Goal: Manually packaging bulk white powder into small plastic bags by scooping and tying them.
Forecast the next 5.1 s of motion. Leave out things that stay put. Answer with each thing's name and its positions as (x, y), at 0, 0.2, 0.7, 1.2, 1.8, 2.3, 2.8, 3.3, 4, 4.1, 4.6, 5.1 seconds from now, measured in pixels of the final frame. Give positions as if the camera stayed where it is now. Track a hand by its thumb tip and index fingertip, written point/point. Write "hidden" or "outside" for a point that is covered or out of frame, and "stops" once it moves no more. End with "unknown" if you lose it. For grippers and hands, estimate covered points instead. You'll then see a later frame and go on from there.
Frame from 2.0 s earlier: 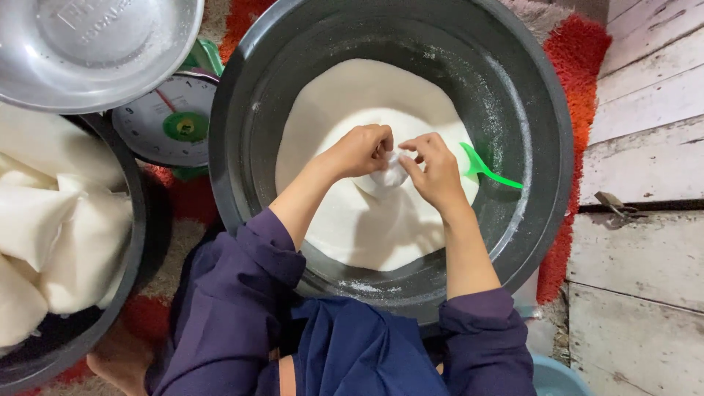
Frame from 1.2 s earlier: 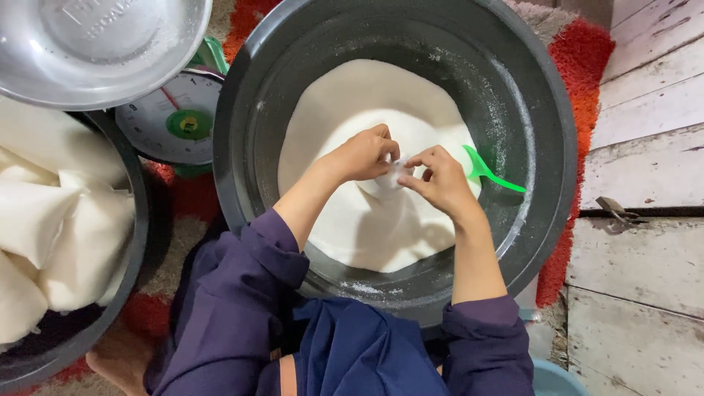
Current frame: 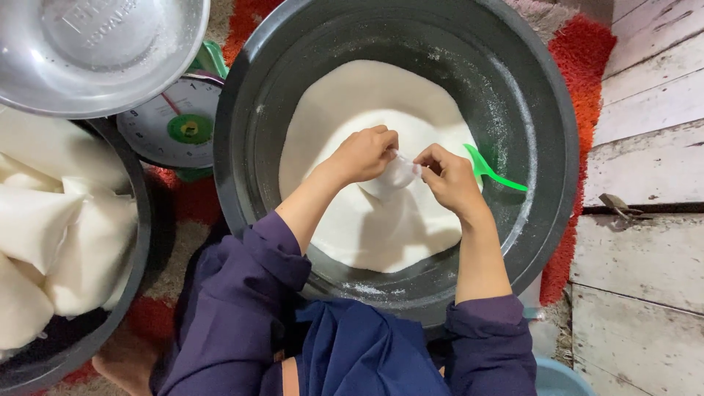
clear plastic bag for white powder: (392, 177) (392, 177) (393, 176) (394, 175) (395, 170) (398, 169) (397, 168) (397, 168) (391, 164) (389, 165) (396, 145) (398, 136)
left hand: (393, 152)/(391, 151) (390, 146)/(390, 148) (390, 167)/(398, 149) (403, 155)/(408, 136) (405, 139)/(396, 141) (392, 147)/(406, 150) (382, 141)/(407, 141) (381, 141)/(407, 141) (398, 126)/(408, 111) (377, 69)/(382, 48) outside outside
right hand: (422, 173)/(418, 166) (424, 175)/(416, 163) (417, 174)/(417, 170) (420, 166)/(420, 162) (423, 158)/(425, 162) (408, 176)/(414, 162) (409, 170)/(419, 176) (416, 166)/(426, 172) (405, 157)/(409, 167) (402, 158)/(405, 167) (406, 153)/(409, 151) (410, 150)/(413, 146)

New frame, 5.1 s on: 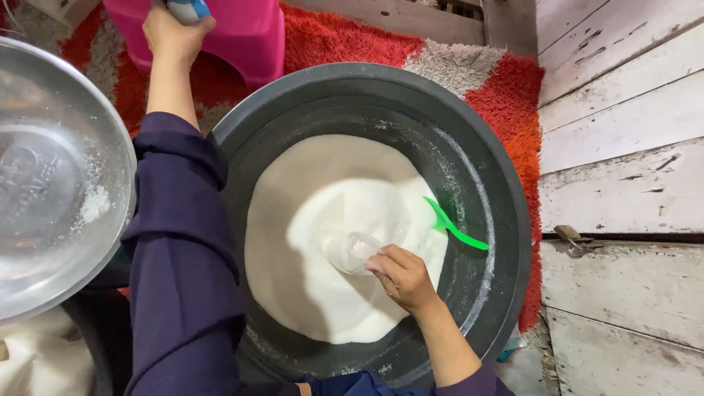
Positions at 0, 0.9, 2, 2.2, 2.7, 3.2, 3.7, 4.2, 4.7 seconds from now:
clear plastic bag for white powder: (354, 253) (354, 251) (357, 253) (356, 257) (373, 264) (352, 246) (341, 239) (368, 219) (434, 233)
blue and white plastic object: (188, 9) (225, 4) (243, 7) (242, 26) hidden hidden hidden hidden hidden
left hand: (208, 22)/(176, 2) (233, 14)/(213, 23) (266, 36)/(267, 32) (345, 145)/(369, 132) (387, 292)/(391, 247) (344, 227)/(350, 239) (273, 206)/(300, 209) (291, 200)/(308, 196) (354, 220)/(362, 221)
right hand: (368, 265)/(370, 262) (367, 264)/(371, 261) (368, 264)/(372, 261) (371, 260)/(375, 261) (366, 275)/(378, 282) (343, 267)/(369, 217) (368, 285)/(383, 225) (414, 240)/(401, 223) (500, 235)/(472, 221)

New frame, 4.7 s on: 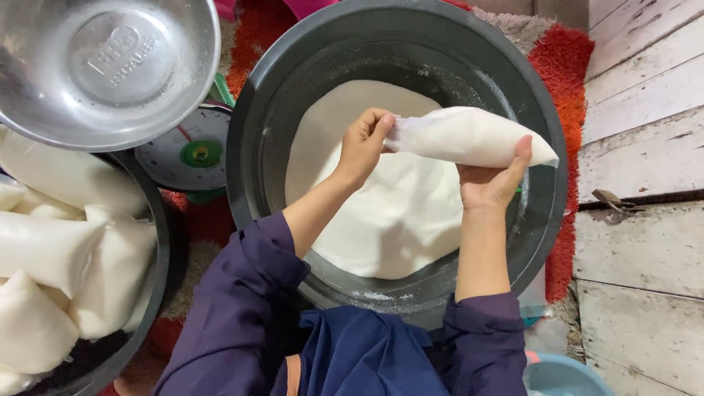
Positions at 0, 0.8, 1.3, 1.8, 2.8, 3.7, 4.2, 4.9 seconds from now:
clear plastic bag for white powder: (468, 136) (474, 142) (489, 142) (490, 143) (490, 145) stops
left hand: (389, 116)/(396, 122) (401, 122)/(406, 128) (408, 122)/(412, 134) (408, 130)/(405, 142) stops
right hand: (535, 135)/(506, 135) (540, 137)/(513, 135) (544, 139)/(524, 134) (544, 140)/(532, 133) (549, 140)/(538, 134) (563, 143)/(561, 126) (563, 153)/(565, 128) (571, 151)/(564, 130)

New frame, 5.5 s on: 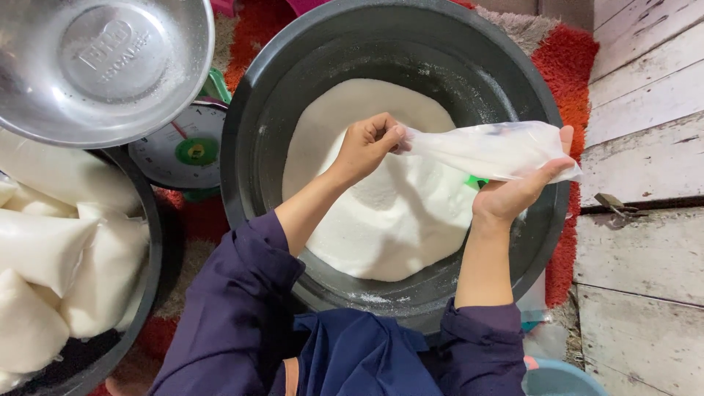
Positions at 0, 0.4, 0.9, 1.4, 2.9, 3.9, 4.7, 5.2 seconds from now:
clear plastic bag for white powder: (491, 150) (490, 150) (490, 149) (480, 136) (424, 130) (424, 129) (432, 145) (439, 146)
left hand: (404, 130)/(404, 141) (404, 129)/(403, 142) (403, 129)/(400, 142) (388, 129)/(388, 139) (345, 100)/(355, 108) (369, 116)/(370, 105) (371, 131)/(380, 121) (376, 145)/(376, 130)
right hand: (578, 155)/(572, 132) (574, 159)/(574, 128) (570, 157)/(576, 127) (508, 145)/(569, 120) (481, 147)/(502, 121) (506, 140)/(514, 129) (532, 134)/(515, 137) (524, 138)/(522, 136)

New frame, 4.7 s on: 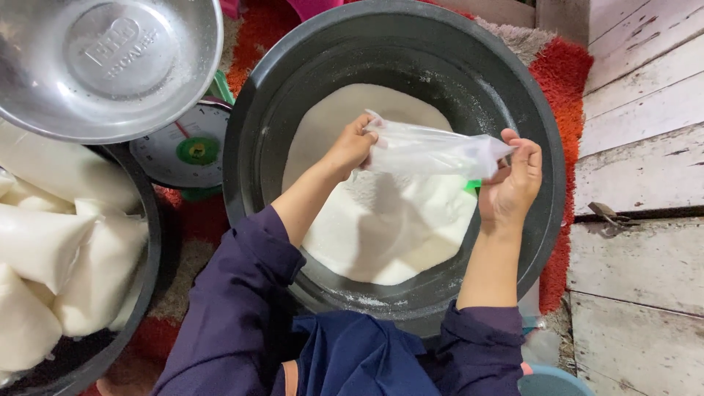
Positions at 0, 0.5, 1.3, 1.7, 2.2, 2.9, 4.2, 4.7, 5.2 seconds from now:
clear plastic bag for white powder: (433, 151) (440, 152) (450, 143) (450, 146) (457, 142) (456, 138) (454, 140) (455, 150) (454, 148)
left hand: (374, 135)/(383, 126) (378, 150)/(378, 135) (378, 121)/(377, 103) (375, 112)/(374, 97) (377, 104)/(391, 99) (383, 117)/(379, 92) (392, 137)/(394, 119) (383, 115)/(386, 106) (385, 111)/(389, 104)
right hand: (532, 143)/(516, 145) (524, 146)/(522, 145) (528, 143)/(524, 145) (525, 143)/(515, 145) (529, 157)/(530, 137) (518, 141)/(519, 141) (509, 165)/(539, 126) (525, 141)/(512, 150) (527, 139)/(511, 148)

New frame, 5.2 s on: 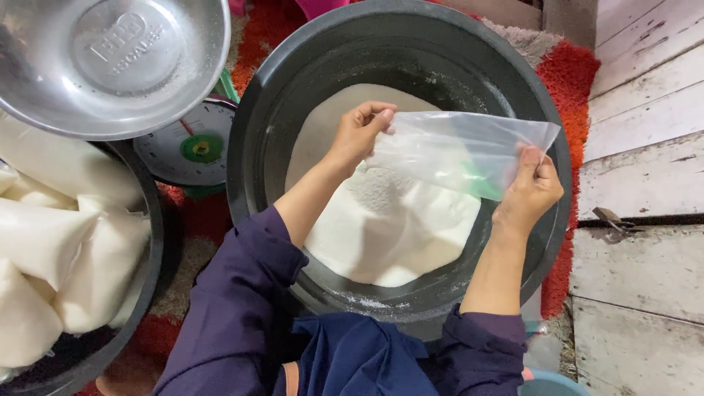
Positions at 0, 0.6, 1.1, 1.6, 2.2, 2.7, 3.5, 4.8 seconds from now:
clear plastic bag for white powder: (460, 151) (460, 150) (458, 147) (465, 146) (492, 143) (607, 265) hidden hidden
left hand: (390, 113)/(395, 106) (386, 113)/(393, 105) (383, 116)/(389, 107) (395, 140)/(390, 98) (383, 127)/(390, 117) (385, 117)/(386, 124) (387, 131)/(389, 132) (27, 292)/outside
right hand: (533, 143)/(517, 152) (536, 146)/(514, 153) (530, 145)/(513, 147) (542, 149)/(524, 145) (568, 156)/(554, 151) (593, 315)/(596, 307) (475, 160)/(491, 151) (382, 195)/(381, 176)

